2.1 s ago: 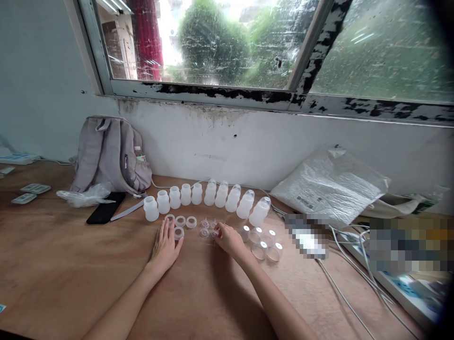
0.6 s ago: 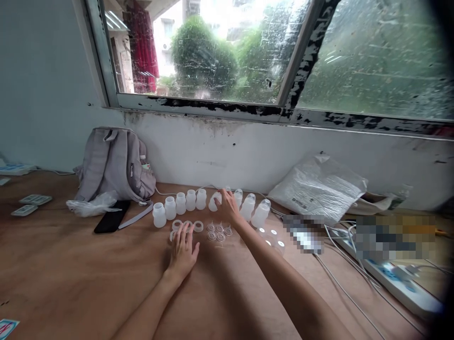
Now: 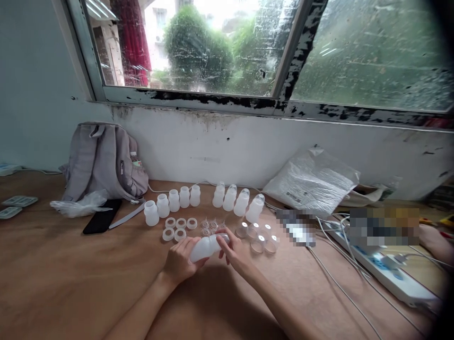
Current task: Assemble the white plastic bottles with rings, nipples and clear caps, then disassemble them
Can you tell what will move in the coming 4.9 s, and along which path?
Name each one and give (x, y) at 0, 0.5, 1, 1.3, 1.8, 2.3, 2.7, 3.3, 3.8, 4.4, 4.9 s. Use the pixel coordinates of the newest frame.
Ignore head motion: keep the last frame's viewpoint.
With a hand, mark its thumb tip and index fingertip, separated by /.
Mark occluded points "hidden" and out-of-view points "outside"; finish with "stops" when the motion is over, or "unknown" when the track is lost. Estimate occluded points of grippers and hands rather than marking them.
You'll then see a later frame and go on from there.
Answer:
white plastic bottle: (204, 248) (214, 271) (205, 282) (207, 278) (209, 259) (214, 271) (204, 267) (205, 262) (202, 242) (197, 230) (211, 199)
clear bottle cap: (223, 239) (236, 253) (243, 234) (242, 234) (243, 229) stops
white screw ring: (216, 242) (229, 258) (223, 260) (222, 255) (221, 247) (230, 257) (216, 244) (221, 246) (223, 251) stops
clear silicone nipple: hidden hidden (229, 253) (228, 249) (226, 242) (234, 254) (220, 237) (226, 241) (224, 247) (221, 249) (221, 249)
left hand: (205, 256)/(201, 240) (220, 268)/(220, 275) (207, 265)/(222, 283) (209, 262)/(223, 275) (214, 267)/(213, 247) (222, 283)/(222, 268) (202, 259)/(217, 267) (209, 257)/(216, 266) (204, 246)/(205, 239) (204, 247)/(190, 228) (195, 241)/(188, 228)
right hand: (219, 237)/(218, 238) (235, 238)/(243, 255) (239, 230)/(241, 227) (237, 234)/(245, 236) (239, 232)/(232, 242) (222, 245)/(231, 258) (224, 245)/(222, 242) (231, 232)/(231, 241) (225, 241)/(224, 246) (208, 221)/(208, 220) (215, 196)/(214, 194)

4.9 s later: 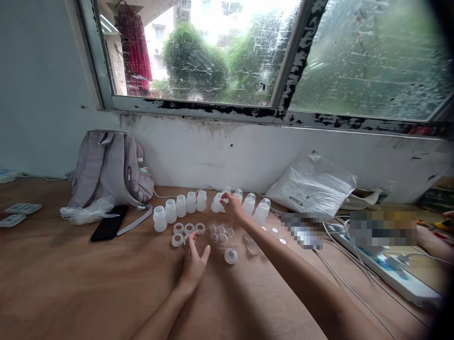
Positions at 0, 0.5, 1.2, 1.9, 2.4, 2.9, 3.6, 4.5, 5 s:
white screw ring: (231, 256) (231, 256) (231, 255) (228, 259) (226, 270) (224, 270) (220, 263) (203, 245) (203, 243)
clear silicone nipple: (231, 254) (231, 254) (231, 251) (228, 256) (228, 267) (227, 267) (228, 263) (237, 247) (234, 243)
left hand: (207, 245)/(199, 233) (210, 251)/(205, 235) (213, 257)/(215, 247) (225, 274)/(229, 257) (228, 279)/(231, 260) (228, 277)/(231, 261) (223, 270)/(227, 256) (205, 250)/(203, 238) (206, 254)/(210, 248)
right hand: (222, 200)/(221, 198) (216, 198)/(214, 195) (227, 246)/(228, 245) (229, 258)/(234, 259) (226, 264)/(231, 269) (228, 263)/(232, 270) (228, 263)/(229, 263) (239, 248)/(235, 243) (238, 243)/(236, 242)

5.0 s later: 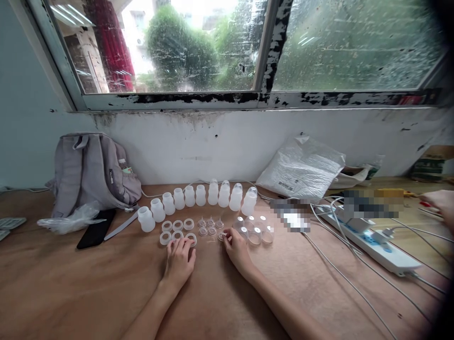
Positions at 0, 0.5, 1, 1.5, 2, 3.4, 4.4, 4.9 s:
white plastic bottle: (213, 195) (213, 195) (213, 195) (213, 195) (213, 195) (210, 262) (192, 250) (196, 250)
clear bottle cap: (214, 182) (214, 182) (214, 182) (214, 182) hidden (235, 252) (226, 242) (262, 247)
white screw ring: hidden hidden hidden hidden hidden (229, 254) (209, 236) (212, 240)
left hand: (192, 250)/(196, 244) (193, 251)/(194, 234) (193, 250)/(189, 232) (193, 249)/(190, 232) (191, 244)/(187, 227) (211, 259)/(208, 258) (195, 253)/(190, 239) (198, 254)/(193, 241)
right hand: (225, 235)/(223, 235) (223, 229)/(223, 231) (223, 229)/(223, 226) (222, 229)/(221, 223) (213, 189)/(211, 178) (234, 239)/(242, 255) (231, 237)/(231, 242) (259, 248)/(258, 242)

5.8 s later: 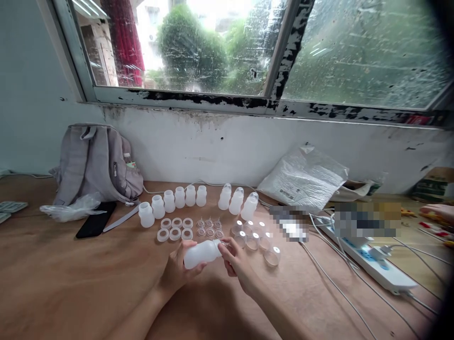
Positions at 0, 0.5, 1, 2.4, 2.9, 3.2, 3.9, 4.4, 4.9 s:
white plastic bottle: (199, 254) (190, 244) (193, 252) (193, 249) (188, 230) (190, 231) (214, 211) (211, 198) (212, 197)
white screw ring: (217, 247) (206, 232) (210, 236) hidden (216, 245) (216, 254) stops
clear silicone nipple: (222, 246) (211, 227) (213, 233) hidden (218, 240) (216, 251) stops
left hand: (201, 263)/(195, 245) (197, 249)/(195, 247) (191, 244)/(198, 253) (187, 239)/(197, 254) (184, 232)/(191, 234) (188, 235)/(187, 230) (198, 244)/(193, 233) (197, 249)/(200, 244) (197, 254)/(202, 249)
right hand: (221, 242)/(220, 244) (202, 223)/(209, 230) (201, 229)/(211, 235) (215, 223)/(222, 228) (223, 238)/(220, 239) (212, 238)/(212, 234) (220, 208)/(221, 212) (216, 194)/(214, 194) (217, 196)/(214, 192)

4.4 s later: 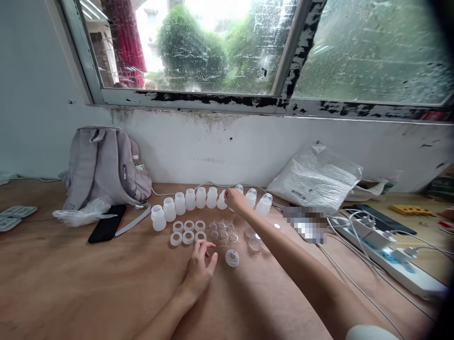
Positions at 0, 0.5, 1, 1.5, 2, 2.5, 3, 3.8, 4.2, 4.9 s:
white screw ring: (232, 258) (232, 258) (226, 263) (218, 266) (219, 266) (218, 266) (219, 266) (218, 261) (189, 251) (173, 252)
clear silicone nipple: (233, 255) (233, 255) (228, 259) (221, 264) (222, 264) (223, 265) (225, 265) (228, 263) (222, 250) (220, 244)
left hand: (215, 254)/(217, 248) (215, 259)/(220, 254) (217, 265)/(222, 255) (220, 272)/(222, 258) (221, 270)/(223, 260) (223, 269)/(219, 264) (225, 270)/(219, 263) (224, 269)/(220, 258) (193, 255)/(190, 245) (176, 257)/(170, 245)
right hand: (228, 196)/(226, 196) (230, 198)/(226, 194) (228, 261)/(229, 257) (220, 262)/(224, 264) (223, 262)/(226, 268) (224, 261)/(229, 265) (230, 264)/(228, 260) (231, 264)/(229, 256) (224, 250)/(222, 247) (224, 248)/(219, 242)

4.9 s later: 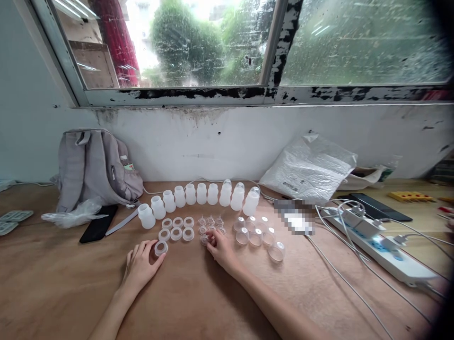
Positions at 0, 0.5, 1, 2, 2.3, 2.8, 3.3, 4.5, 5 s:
white plastic bottle: (226, 195) (226, 195) (226, 195) (213, 237) (211, 258) (214, 275) (214, 281) (211, 267) (207, 253)
clear bottle cap: (227, 183) (227, 183) (227, 183) (238, 237) (235, 249) (242, 261) (250, 264) (263, 250) (261, 251)
white screw ring: hidden hidden hidden (230, 236) (227, 252) (234, 263) (237, 269) (228, 259) (219, 243)
clear silicone nipple: hidden hidden hidden hidden hidden (241, 260) (245, 266) (234, 255) (225, 240)
left hand: (162, 252)/(158, 242) (164, 251)/(160, 240) (163, 252)/(162, 239) (207, 260)/(204, 237) (212, 269)/(212, 247) (219, 272)/(219, 272) (214, 258)/(224, 289) (212, 276)/(213, 254) (209, 261)/(206, 241)
right hand: (209, 243)/(205, 237) (207, 241)/(205, 236) (224, 197)/(221, 190) (234, 236)/(238, 229) (228, 243)/(230, 249) (242, 246)/(247, 264) (249, 253)/(246, 266) (260, 247)/(260, 241) (223, 244)/(223, 242)

